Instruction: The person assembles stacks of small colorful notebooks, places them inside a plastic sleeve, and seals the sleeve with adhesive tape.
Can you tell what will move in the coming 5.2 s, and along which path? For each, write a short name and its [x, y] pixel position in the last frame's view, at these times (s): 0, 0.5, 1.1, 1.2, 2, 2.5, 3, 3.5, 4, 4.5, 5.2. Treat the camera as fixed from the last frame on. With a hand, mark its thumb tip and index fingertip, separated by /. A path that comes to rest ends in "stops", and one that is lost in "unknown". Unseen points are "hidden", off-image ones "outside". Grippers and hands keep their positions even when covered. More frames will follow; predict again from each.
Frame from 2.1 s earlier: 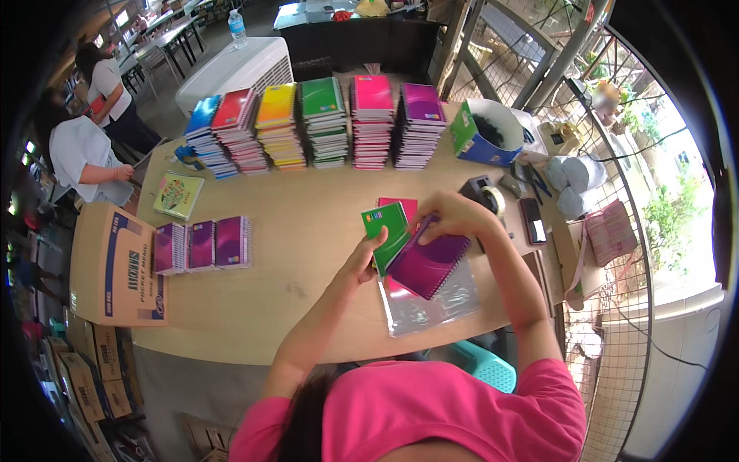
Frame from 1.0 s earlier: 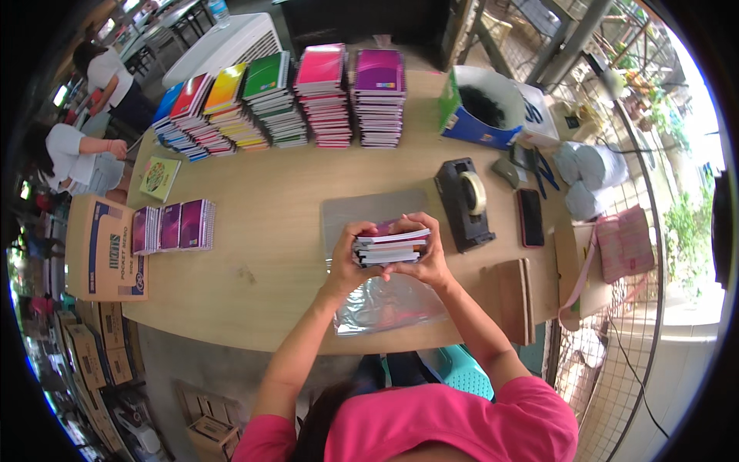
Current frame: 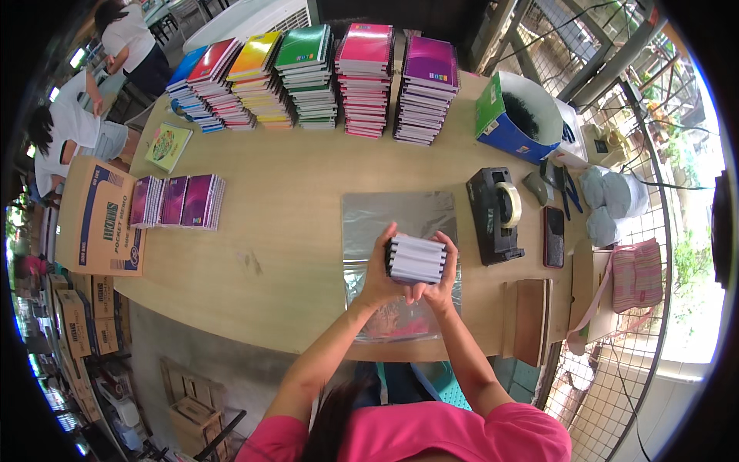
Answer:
bundle of small colorful spiral notebooks: [416, 260] [414, 267] [419, 260] [415, 257] [405, 251] stops
left hand: [418, 304]/[389, 221] [416, 296]/[401, 237] [371, 291]/[336, 230] [364, 291]/[336, 227] [370, 293]/[351, 241] [379, 319]/[377, 316] [381, 311]/[377, 304] [378, 308]/[374, 305] [409, 333]/[404, 324] [392, 439]/[404, 417] [389, 428]/[394, 416]
right hand: [412, 300]/[440, 232] [404, 289]/[432, 238] [407, 265]/[409, 228] [397, 264]/[401, 228] [393, 246]/[404, 206] [407, 332]/[413, 316] [415, 317]/[413, 313] [425, 311]/[428, 300] [430, 371]/[438, 361] [433, 391]/[443, 362] [461, 446]/[462, 434]

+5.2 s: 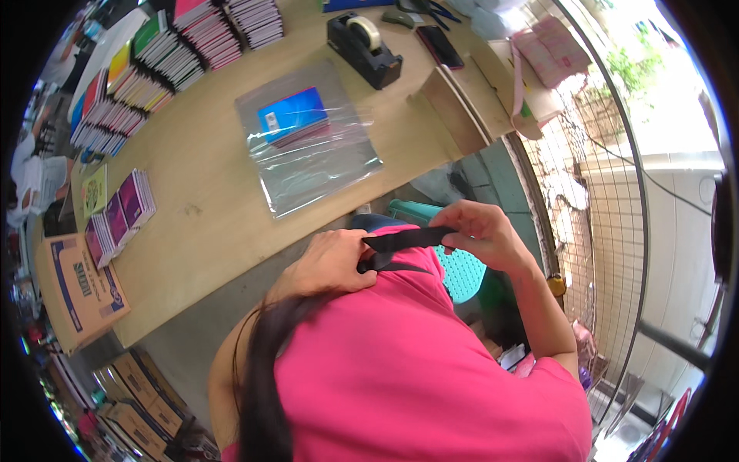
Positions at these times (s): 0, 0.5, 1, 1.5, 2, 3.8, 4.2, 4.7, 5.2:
left hand: [367, 270]/[367, 256] [396, 250]/[406, 221] [415, 255]/[428, 209] [382, 262]/[404, 212] [267, 160]/[256, 149] [301, 166]/[290, 165] [296, 145]/[289, 143] [334, 148]/[315, 119] [338, 154]/[315, 118]
right hand: [449, 244]/[437, 227] [440, 270]/[441, 262] [439, 250]/[437, 210] [439, 281]/[437, 226] [341, 98]/[343, 83] [348, 142]/[347, 128] [336, 191]/[324, 163] [330, 96]/[334, 93] [273, 95]/[300, 111]

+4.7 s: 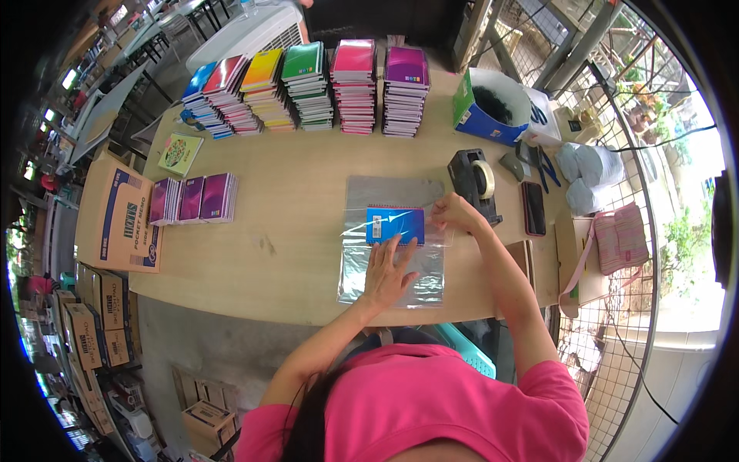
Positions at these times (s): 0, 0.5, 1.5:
right hand: [432, 221]/[435, 219] [385, 191]/[399, 214] [402, 192]/[399, 188]

